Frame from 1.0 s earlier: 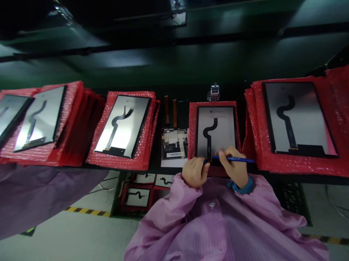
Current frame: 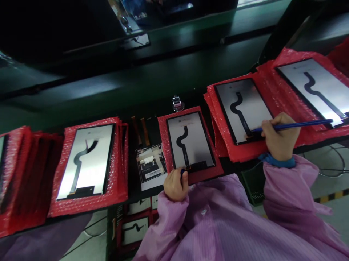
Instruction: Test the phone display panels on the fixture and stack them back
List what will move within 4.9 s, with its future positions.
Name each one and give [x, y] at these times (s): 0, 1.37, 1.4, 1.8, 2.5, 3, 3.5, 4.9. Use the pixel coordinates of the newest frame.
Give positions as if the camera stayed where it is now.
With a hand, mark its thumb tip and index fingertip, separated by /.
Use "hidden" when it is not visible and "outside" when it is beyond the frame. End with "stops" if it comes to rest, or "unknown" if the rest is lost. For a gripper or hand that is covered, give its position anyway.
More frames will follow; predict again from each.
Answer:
blue pen: [292, 125] [214, 183] [213, 183] [209, 121] [201, 123] stops
left hand: [185, 173]/[185, 172] [204, 199]/[196, 175] [203, 200]/[196, 175] [182, 181]/[176, 168] [210, 186]/[213, 182] [209, 206]/[219, 192] [210, 183]/[210, 188] [211, 188]/[209, 182]
right hand: [263, 122]/[269, 130] [198, 182]/[178, 187] [196, 183]/[177, 188] [201, 132]/[204, 126] [198, 141]/[191, 143] [196, 147]/[190, 152] [201, 134]/[201, 138] [200, 133]/[201, 137]

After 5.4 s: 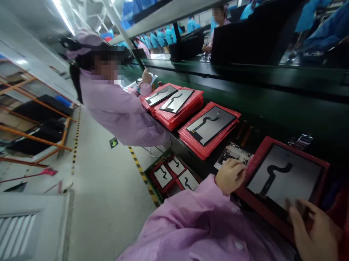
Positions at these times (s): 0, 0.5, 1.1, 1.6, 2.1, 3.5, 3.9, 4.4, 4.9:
orange test flex cable: [247, 136] hidden hidden [249, 133] [250, 131] [253, 150] [252, 151] [252, 155] [252, 155]
left hand: [246, 171]/[250, 169] [254, 145]/[254, 139] [251, 140]/[253, 132] [246, 141]/[253, 130] [245, 141]/[256, 127] [259, 153]/[259, 156] [257, 155]/[255, 157] [256, 158]/[254, 159] [256, 158]/[254, 159]

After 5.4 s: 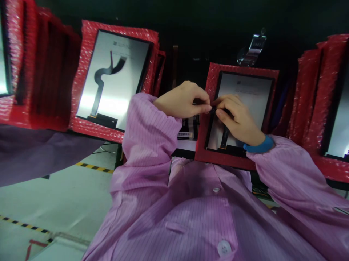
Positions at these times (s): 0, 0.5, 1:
orange test flex cable: [203, 104] [203, 104] [191, 104]
left hand: [210, 109]/[205, 113] [213, 107]/[209, 108] [190, 137]/[194, 128]
right hand: [216, 111]/[218, 117] [217, 111]/[216, 113] [250, 151]/[253, 136]

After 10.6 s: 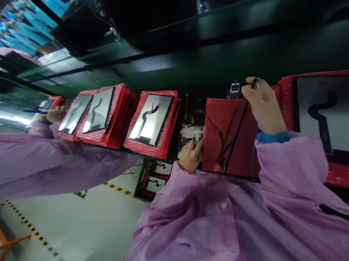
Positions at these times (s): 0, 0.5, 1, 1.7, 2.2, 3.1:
display panel with black ribbon cable: [239, 130] [236, 132] [233, 132] [230, 134] stops
orange test flex cable: [200, 115] [200, 115] [200, 115] [200, 125] [201, 127] [194, 110]
left hand: [198, 147]/[203, 140] [207, 152]/[205, 140] [205, 149]/[209, 139] [205, 126]/[205, 128] [205, 128]/[204, 133] [220, 152]/[220, 134]

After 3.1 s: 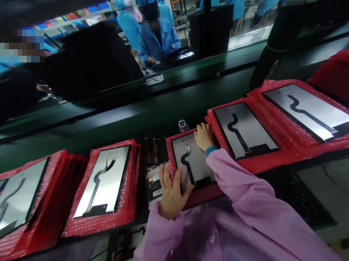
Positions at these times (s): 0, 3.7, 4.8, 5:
orange test flex cable: [155, 151] [155, 151] [153, 143] [146, 144]
left hand: [188, 181]/[179, 166] [193, 184]/[193, 177] [154, 153]/[145, 137] [151, 146]/[142, 139]
right hand: [196, 132]/[194, 129] [204, 167]/[205, 152] [184, 164]/[179, 146] [181, 162]/[177, 145]

